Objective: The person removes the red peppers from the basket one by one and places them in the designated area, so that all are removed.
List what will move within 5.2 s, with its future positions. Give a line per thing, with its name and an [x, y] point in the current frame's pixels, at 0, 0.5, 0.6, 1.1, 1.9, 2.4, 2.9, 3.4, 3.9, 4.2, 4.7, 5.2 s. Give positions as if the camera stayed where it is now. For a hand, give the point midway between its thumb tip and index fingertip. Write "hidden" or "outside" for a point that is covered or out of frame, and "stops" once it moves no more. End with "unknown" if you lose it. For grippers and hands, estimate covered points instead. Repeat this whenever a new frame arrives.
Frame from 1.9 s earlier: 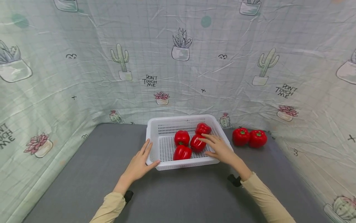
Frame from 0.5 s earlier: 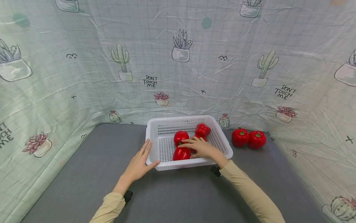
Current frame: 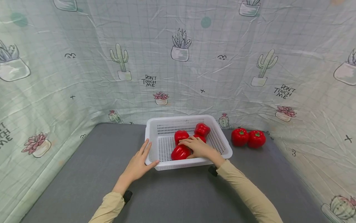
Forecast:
red bell pepper: [180, 153] [180, 153] [180, 153] [181, 151] [185, 147] [188, 146] [193, 146] [200, 146] [205, 146] [208, 146] [213, 145] [219, 144]
right hand: [181, 153] [181, 154] [181, 153] [181, 151] [184, 147] [186, 147] [190, 146] [196, 148] [200, 147] [202, 146] [208, 145] [214, 144]

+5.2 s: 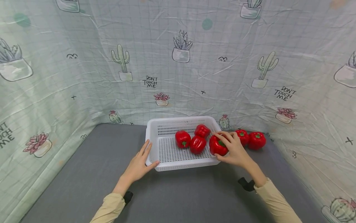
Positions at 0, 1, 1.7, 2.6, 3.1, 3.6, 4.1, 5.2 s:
red bell pepper: [219, 146] [234, 148] [244, 149] stops
right hand: [214, 146] [230, 148] [242, 148] [242, 149] [242, 150] stops

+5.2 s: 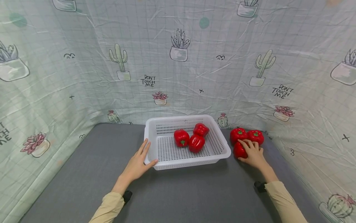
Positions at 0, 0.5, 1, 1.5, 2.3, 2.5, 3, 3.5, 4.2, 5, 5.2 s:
right hand: [238, 150] [232, 144] [223, 138] [210, 140] [199, 142] [197, 143] [194, 145] [194, 146] [196, 146] stops

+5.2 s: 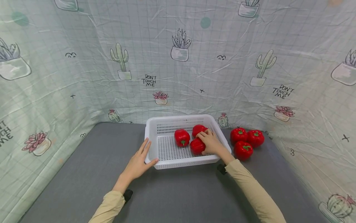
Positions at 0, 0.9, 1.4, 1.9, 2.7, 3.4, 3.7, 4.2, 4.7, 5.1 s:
red bell pepper: [198, 146] [203, 142] [207, 142] [215, 140] [228, 144] [244, 147] [253, 150] [263, 153] stops
right hand: [197, 146] [202, 142] [206, 143] [213, 141] [227, 145] [244, 148] [251, 150] [262, 153] stops

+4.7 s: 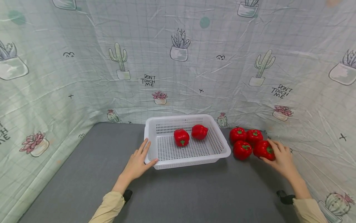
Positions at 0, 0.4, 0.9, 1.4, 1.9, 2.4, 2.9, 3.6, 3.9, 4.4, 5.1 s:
right hand: [265, 150] [263, 152] [260, 151] [259, 150] [257, 152] [258, 152] [258, 154] [248, 150] [233, 144] [211, 139] [197, 125]

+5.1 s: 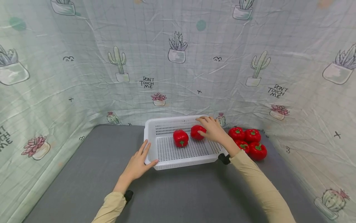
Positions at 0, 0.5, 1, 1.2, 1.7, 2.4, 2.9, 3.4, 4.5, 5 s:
right hand: [196, 126] [192, 116] [190, 122] [190, 126] [192, 135] [196, 134] [195, 132] [192, 130] [195, 132] [199, 137]

